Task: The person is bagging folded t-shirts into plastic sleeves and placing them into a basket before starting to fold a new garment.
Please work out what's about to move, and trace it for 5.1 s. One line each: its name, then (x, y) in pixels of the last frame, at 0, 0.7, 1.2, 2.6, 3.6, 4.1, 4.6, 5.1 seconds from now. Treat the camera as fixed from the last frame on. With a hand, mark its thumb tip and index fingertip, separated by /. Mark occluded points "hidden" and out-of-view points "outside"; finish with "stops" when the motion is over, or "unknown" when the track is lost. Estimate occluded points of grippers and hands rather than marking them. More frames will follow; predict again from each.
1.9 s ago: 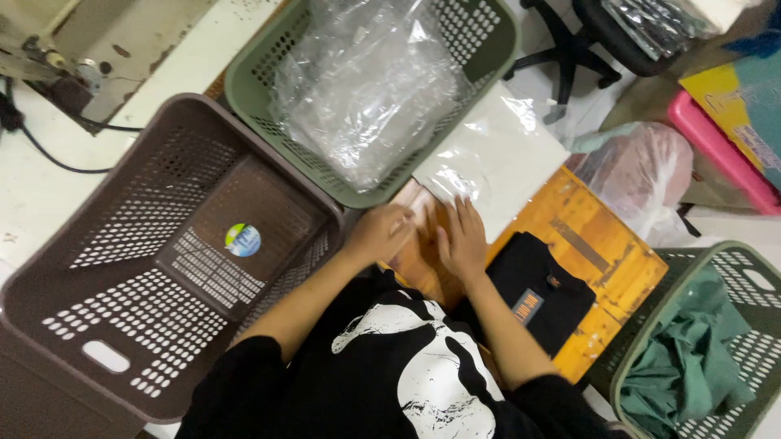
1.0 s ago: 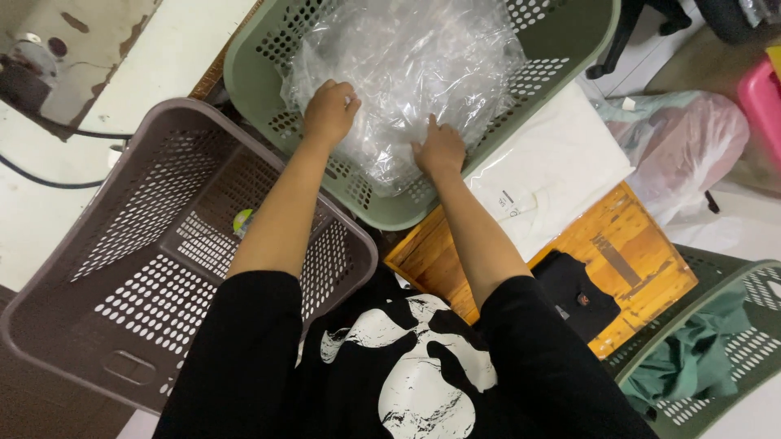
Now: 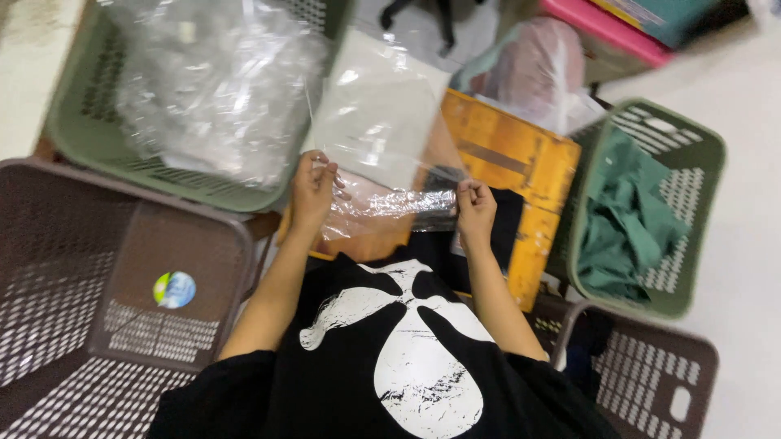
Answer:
clear plastic sleeve: (390, 140) (484, 196) (472, 185) (464, 148) (470, 148) (461, 144) (449, 149) (454, 156)
folded black t-shirt: (488, 226) (488, 226) (488, 226) (473, 262) (477, 243) (477, 245) (488, 241) (485, 240)
left hand: (330, 163)/(325, 159) (467, 255)/(468, 235) (456, 260)/(459, 234) (483, 195)/(470, 190) (452, 222)/(465, 196) (443, 223)/(457, 207) (435, 217)/(437, 207) (438, 212)/(428, 214)
right hand: (460, 184)/(459, 186) (504, 249)/(508, 238) (528, 247)/(533, 250) (512, 246)/(503, 239) (513, 199)/(520, 206) (501, 192)/(517, 210) (438, 262)/(458, 232) (451, 256)/(449, 235)

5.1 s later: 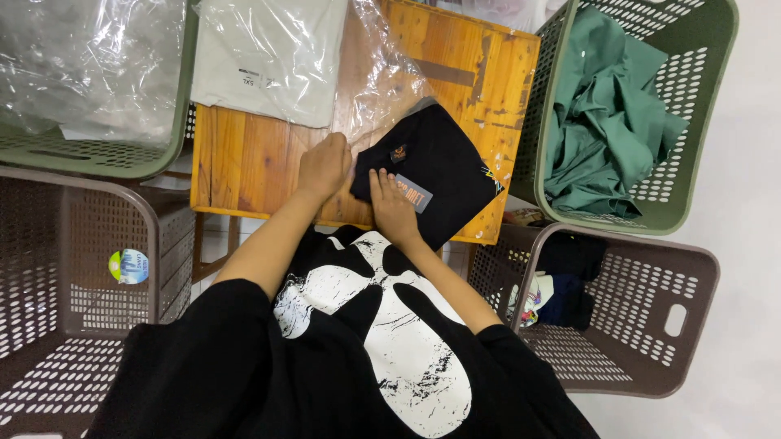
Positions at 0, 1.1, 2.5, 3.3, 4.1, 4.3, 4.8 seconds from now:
clear plastic sleeve: (356, 73) (339, 64) (328, 48) (303, 32) (296, 37) (297, 35) (302, 33)
folded black t-shirt: (427, 173) (412, 157) (404, 151) (394, 140) (383, 141) (384, 140) (377, 139)
left hand: (349, 147)/(341, 150) (330, 159)/(318, 161) (306, 128)/(300, 132) (309, 144)/(302, 147) (302, 146)/(294, 153) (303, 145)/(295, 157) (314, 156)/(294, 146)
right hand: (379, 196)/(372, 172) (365, 180)/(350, 159) (348, 165)/(340, 139) (334, 146)/(332, 113) (307, 163)/(308, 142) (306, 156)/(305, 136) (335, 157)/(338, 158)

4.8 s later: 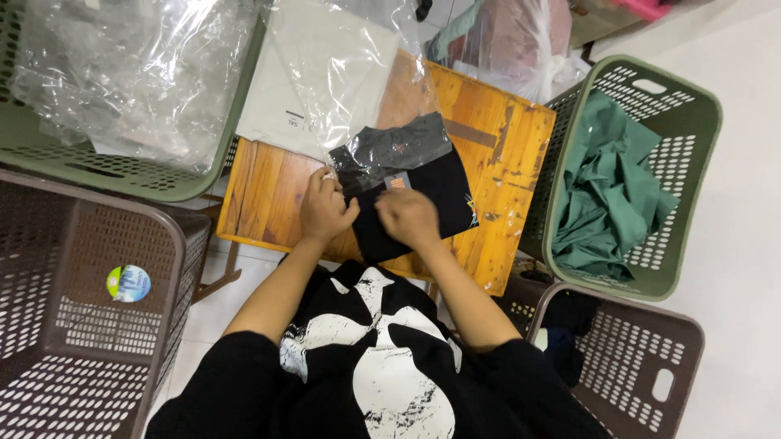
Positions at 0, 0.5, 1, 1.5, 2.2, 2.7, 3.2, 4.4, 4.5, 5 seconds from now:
clear plastic sleeve: (372, 98) (377, 91) (458, 146) (474, 179) (495, 177) (495, 177) (495, 177) (489, 184) (490, 184) (484, 184)
folded black t-shirt: (405, 187) (425, 219) (425, 219) (425, 219) (433, 210) (451, 205) (457, 205) (466, 158) (468, 158) (459, 165)
left hand: (354, 200)/(337, 190) (336, 166)/(329, 159) (389, 183)/(387, 180) (391, 222)/(389, 216) (412, 252)/(393, 234) (462, 254)/(452, 249) (464, 218)/(440, 198) (456, 244)/(446, 225) (458, 247)/(443, 223) (433, 222)/(428, 219)
right hand: (375, 205)/(377, 205) (444, 131)/(447, 127) (489, 210)/(491, 209) (489, 253)/(488, 249) (469, 270)/(486, 266) (446, 278)/(481, 243) (478, 270)/(490, 248) (463, 213)/(513, 192) (465, 219)/(518, 198) (477, 233)/(493, 208)

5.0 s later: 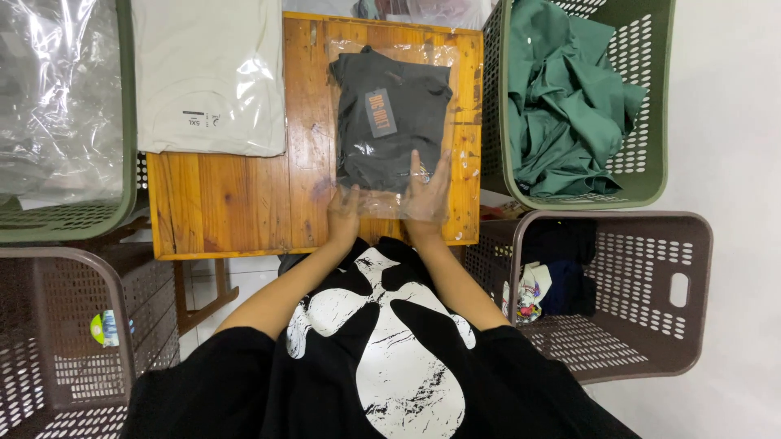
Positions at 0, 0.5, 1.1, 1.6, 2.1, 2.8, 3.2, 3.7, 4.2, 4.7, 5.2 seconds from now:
clear plastic sleeve: (393, 128) (394, 136) (393, 148) (396, 144) (399, 144) (395, 140) (395, 138) (399, 122) (397, 124) (399, 136) (401, 134)
folded black t-shirt: (390, 119) (391, 132) (390, 152) (391, 149) (395, 146) (396, 142) stops
left hand: (360, 185)/(359, 183) (364, 202)/(348, 183) (352, 237)/(329, 202) (362, 221)/(344, 186) (369, 218)/(368, 190) (420, 230)/(408, 204) (409, 226)/(410, 223) (412, 224)/(412, 222) (394, 205)/(384, 178) (385, 200)/(357, 164) (382, 204)/(362, 169)
right hand: (411, 184)/(414, 152) (372, 204)/(373, 175) (373, 224)/(378, 189) (381, 219)/(381, 183) (367, 195)/(370, 160) (366, 185)/(370, 152) (374, 171)/(372, 146) (364, 136)/(336, 111) (384, 148)/(389, 117) (395, 171)/(409, 135) (403, 181)/(434, 142)

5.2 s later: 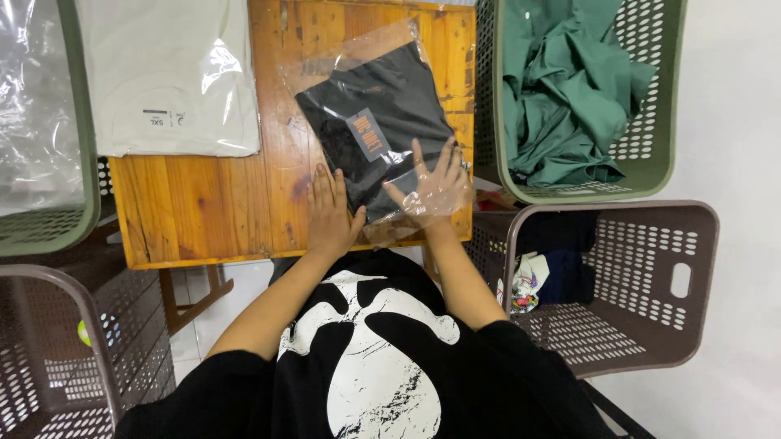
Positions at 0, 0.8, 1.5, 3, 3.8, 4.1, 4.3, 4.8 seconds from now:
clear plastic sleeve: (378, 132) (402, 131) (399, 129) (404, 125) (407, 136) (408, 141) (407, 146) (406, 128)
folded black t-shirt: (378, 129) (401, 126) (398, 122) (404, 107) (408, 119) (410, 124) (410, 132) (410, 112)
left hand: (363, 206)/(339, 170) (356, 186)/(350, 166) (380, 246)/(371, 223) (377, 243)/(366, 204) (379, 248)/(364, 198) (353, 216)/(349, 207) (398, 132)/(400, 89) (393, 89)/(386, 43)
right hand: (385, 181)/(417, 138) (365, 199)/(376, 167) (363, 195)/(376, 162) (361, 201)/(343, 166) (392, 232)/(406, 197) (471, 203)/(485, 182) (433, 126)/(462, 90) (425, 101)/(456, 62)

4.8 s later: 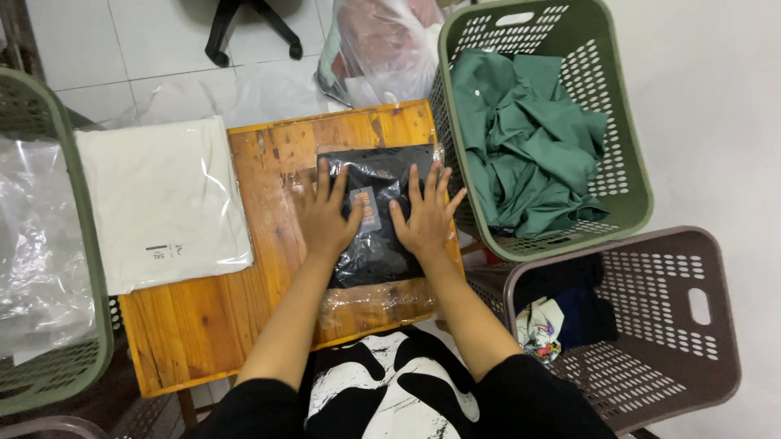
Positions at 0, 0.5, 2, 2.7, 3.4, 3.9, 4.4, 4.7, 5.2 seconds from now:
clear plastic sleeve: (378, 229) (382, 229) (383, 239) (373, 252) (364, 260) (366, 254) (389, 263) (411, 278) (359, 285)
folded black t-shirt: (378, 216) (382, 214) (383, 237) (372, 252) (363, 259) (366, 253) (389, 264) (411, 279) (359, 287)
left hand: (360, 200)/(346, 165) (376, 190)/(367, 159) (325, 308)/(305, 284) (305, 313)/(316, 307) (323, 315)/(291, 313) (337, 321)/(322, 312) (363, 313)/(358, 302) (370, 283)/(355, 250) (330, 338)/(302, 309)
right hand: (392, 201)/(412, 166) (385, 192)/(394, 159) (447, 312)/(447, 286) (455, 287)/(455, 295) (415, 312)/(431, 289) (441, 283)/(457, 267) (418, 305)/(426, 299) (448, 306)/(481, 293) (401, 287)/(432, 252)

